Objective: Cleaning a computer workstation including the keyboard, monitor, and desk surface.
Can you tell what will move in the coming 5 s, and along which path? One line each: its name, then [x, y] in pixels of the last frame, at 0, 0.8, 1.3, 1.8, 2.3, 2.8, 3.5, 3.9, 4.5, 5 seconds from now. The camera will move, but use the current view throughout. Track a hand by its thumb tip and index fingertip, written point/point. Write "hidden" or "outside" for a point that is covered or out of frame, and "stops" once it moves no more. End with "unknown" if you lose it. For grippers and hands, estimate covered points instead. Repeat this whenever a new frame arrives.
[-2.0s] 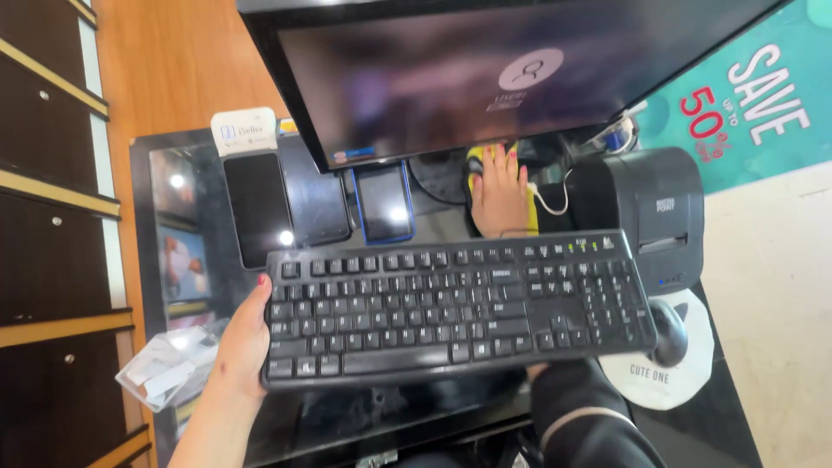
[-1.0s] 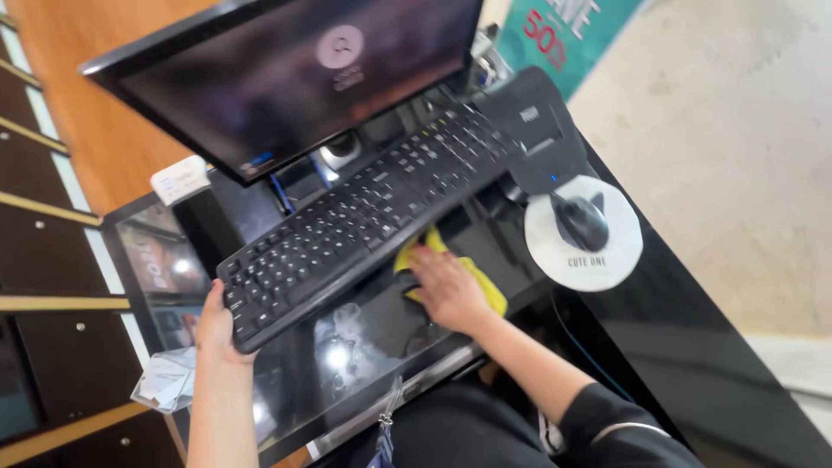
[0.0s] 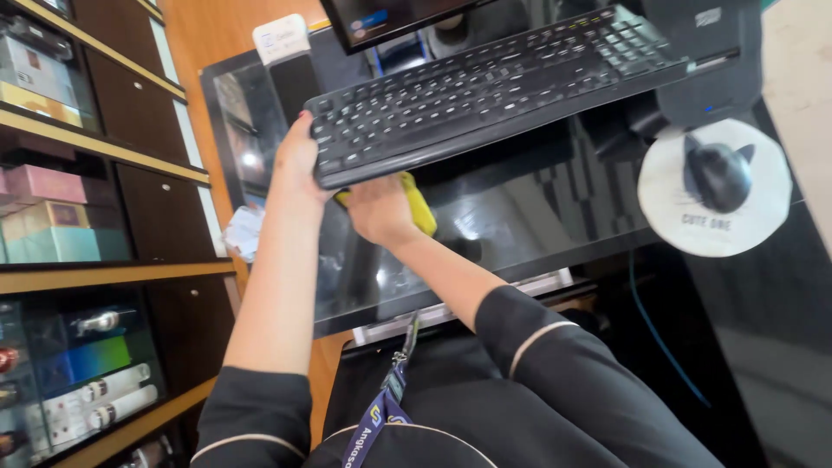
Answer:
black keyboard: [487, 97] [420, 125] [438, 142] [472, 181] [489, 182] [480, 190] [477, 160] [480, 144] [458, 156] [452, 151]
yellow and grey cloth: [403, 202] [429, 233] [593, 191] [576, 240] [527, 274] [611, 242] [590, 178] [327, 202] [532, 113] [571, 91]
left hand: [306, 113]/[327, 111] [273, 141]/[303, 131] [300, 168]/[322, 160] [334, 190]/[337, 187] [387, 268]/[361, 168] [367, 282]/[352, 185] [333, 232]/[353, 220] [324, 220]/[345, 208] [306, 215]/[345, 229] [294, 196]/[346, 218]
right hand: [351, 198]/[362, 181] [404, 259]/[398, 218] [555, 210]/[592, 184] [544, 261]/[583, 225] [519, 290]/[510, 255] [651, 210]/[651, 201] [630, 165]/[628, 144] [325, 230]/[305, 200] [544, 98]/[534, 75] [601, 49]/[604, 32]

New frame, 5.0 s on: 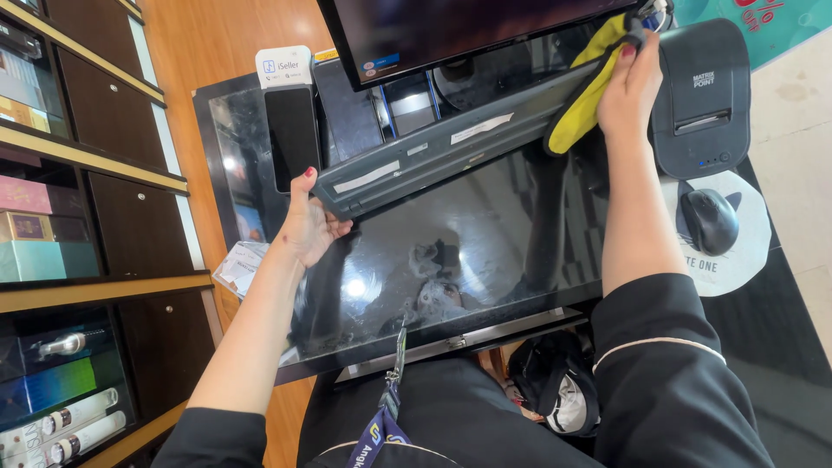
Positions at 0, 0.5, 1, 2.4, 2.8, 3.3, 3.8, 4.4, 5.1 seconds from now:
black keyboard: [468, 137] [465, 132] [474, 135] [501, 188] [503, 221] [517, 215] [483, 208] [496, 229] [535, 173]
yellow and grey cloth: [591, 85] [573, 125] [576, 130] [666, 171] [704, 235] [440, 199] [602, 206] [665, 298] [655, 269]
left hand: [304, 170]/[353, 195] [296, 166]/[357, 191] [297, 161]/[359, 188] [335, 190]/[356, 190] [354, 209]/[369, 191] [342, 203]/[351, 195] [351, 210]/[356, 196] [363, 259]/[365, 245] [377, 204]/[347, 169]
right hand: [628, 44]/[633, 27] [604, 85]/[612, 67] [612, 87]/[621, 71] [668, 191]/[655, 164] [749, 239]/[771, 213] [387, 189]/[365, 155] [638, 182]/[636, 151] [775, 329]/[754, 301] [663, 278]/[695, 243]

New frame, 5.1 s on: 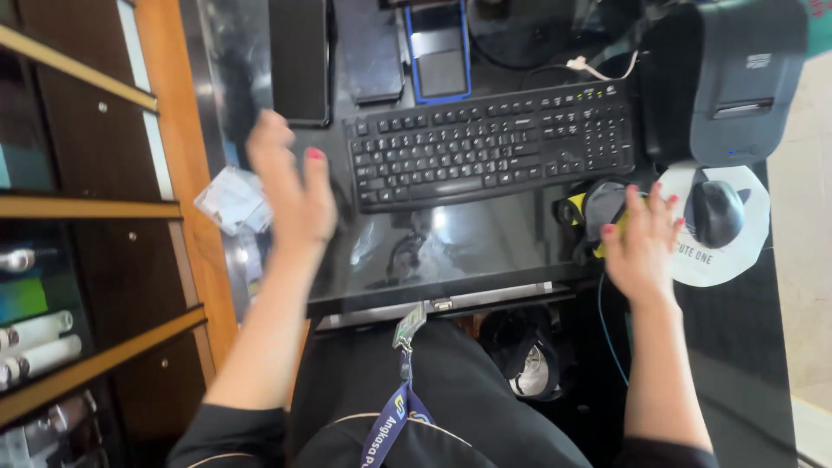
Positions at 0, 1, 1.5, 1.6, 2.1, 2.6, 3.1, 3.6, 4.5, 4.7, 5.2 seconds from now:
yellow and grey cloth: [601, 218] [215, 204] [334, 213] [331, 206] [261, 320] [239, 287] [235, 199] [232, 202] [213, 161] [216, 151] [222, 158]
clear plastic box of papers: [234, 202] [42, 245] [62, 288] [76, 274] [301, 222] [314, 242] stops
white iSeller payment terminal: [300, 58] [300, 58] [300, 58] [300, 58] [300, 58] [300, 58] [300, 58] [300, 58] [261, 51] [266, 44] [255, 50]
left hand: [315, 155]/[282, 120] [53, 267]/outside [49, 311]/outside [62, 301]/[11, 259] [242, 262]/[230, 207] [240, 261]/[233, 168] [160, 41]/[150, 3] [201, 4]/outside outside outside outside
right hand: [608, 226]/[635, 190] [205, 232]/[188, 191] [325, 235]/[357, 199] [306, 200]/[331, 159] [208, 298]/[210, 263] [204, 260]/[222, 223] [237, 161]/[261, 150] [229, 178]/[261, 173] [232, 137]/[250, 141] [235, 130]/[244, 146] [242, 134]/[256, 150]

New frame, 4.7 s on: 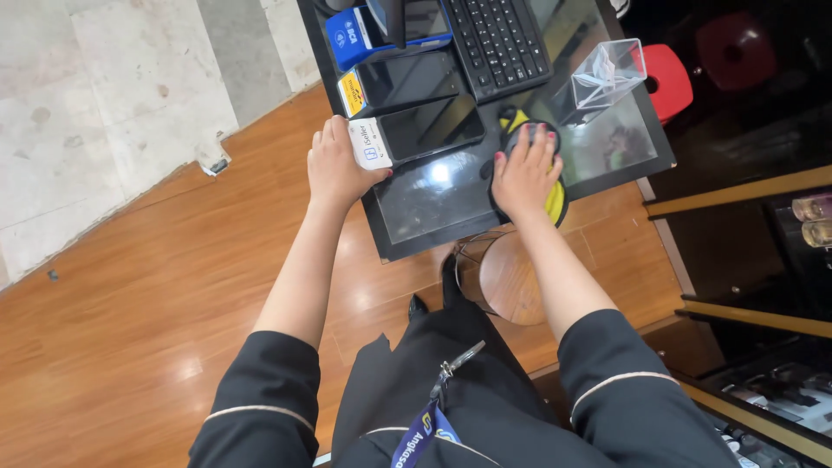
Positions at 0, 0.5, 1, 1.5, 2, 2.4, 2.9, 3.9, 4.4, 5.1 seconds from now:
yellow and grey cloth: [530, 166] [536, 161] [561, 169] [564, 155] [412, 171] [452, 155] [401, 141] [356, 203] [537, 169] [557, 154]
white iSeller payment terminal: [416, 133] [422, 147] [418, 146] [409, 156] [412, 159] [389, 166] [370, 171] [282, 137] [288, 132] [279, 137]
left hand: [385, 173]/[346, 127] [381, 192]/[350, 128] [386, 187]/[354, 123] [388, 184]/[354, 126] [380, 175]/[350, 124] [361, 180]/[329, 131] [351, 184]/[317, 137] [235, 165]/[174, 90] [239, 172]/[178, 98] [249, 189]/[174, 121]
right hand: [505, 156]/[533, 125] [509, 146]/[535, 115] [528, 167]/[527, 132] [537, 136]/[544, 104] [390, 155]/[377, 125] [457, 142]/[459, 109] [396, 140]/[399, 103] [359, 170]/[359, 156] [605, 153]/[630, 139] [587, 130]/[587, 129]

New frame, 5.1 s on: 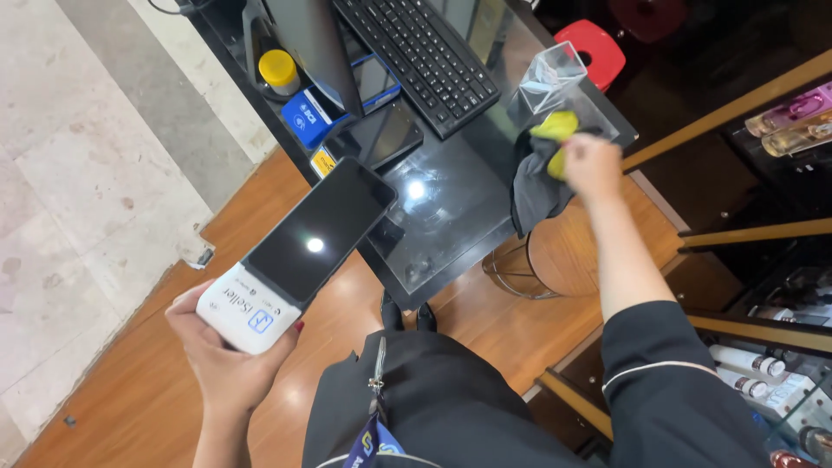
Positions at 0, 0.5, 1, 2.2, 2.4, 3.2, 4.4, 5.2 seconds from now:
yellow and grey cloth: [546, 166] [521, 187] [388, 237] [515, 208] [575, 168] [453, 206] [422, 166] [486, 194]
white iSeller payment terminal: [299, 255] [312, 249] [283, 259] [386, 226] [392, 223] [401, 208] stops
dark payment terminal with yellow label: [370, 140] [370, 140] [370, 140] [370, 140] [370, 140] [357, 157] [380, 185] [455, 174]
left hand: [296, 322]/[211, 289] [308, 321]/[230, 284] [285, 328]/[201, 302] [380, 273]/[333, 244] [384, 267]/[340, 234] [331, 196]/[299, 151] [344, 221]/[338, 155] [399, 200]/[393, 124]
right hand: [569, 141]/[568, 139] [583, 128]/[590, 110] [371, 215]/[396, 175] [513, 177]/[523, 142] [573, 138]/[597, 108] [465, 184]/[473, 159] [433, 144]/[451, 120] [519, 145]/[495, 130]

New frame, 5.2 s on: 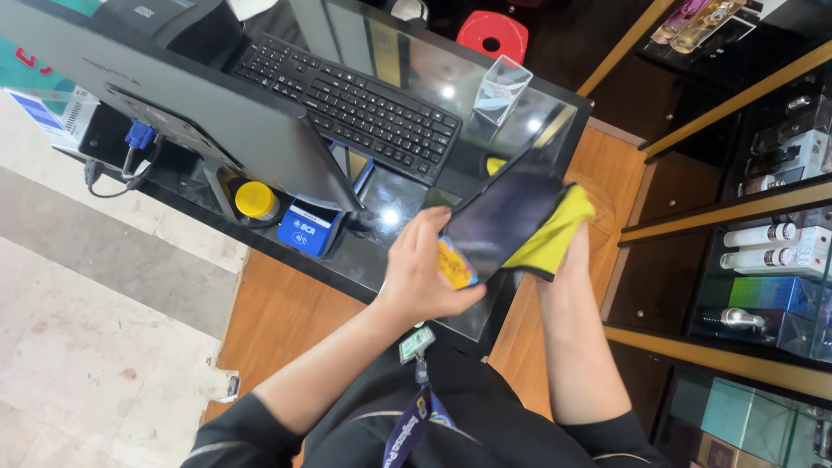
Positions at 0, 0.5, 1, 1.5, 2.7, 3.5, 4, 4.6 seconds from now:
yellow and grey cloth: [549, 237] [555, 240] [541, 200] [570, 196] [552, 222] [560, 219] [390, 242] [363, 245]
white iSeller payment terminal: [439, 262] [439, 262] [433, 254] [462, 209] [472, 156] [472, 174] stops
dark payment terminal with yellow label: [501, 224] [540, 193] [526, 173] stops
left hand: [476, 280]/[446, 216] [541, 247]/[495, 191] [436, 310]/[386, 249] [459, 284]/[412, 237] [480, 201]/[442, 160] [349, 234]/[301, 204] [315, 248]/[278, 201] [308, 244]/[273, 199]
right hand: [555, 178]/[522, 170] [571, 194]/[560, 201] [537, 163]/[535, 173] [572, 154]/[568, 166] [546, 189]/[548, 190] [562, 184]/[561, 191] [394, 222]/[407, 215] [341, 242]/[362, 214]

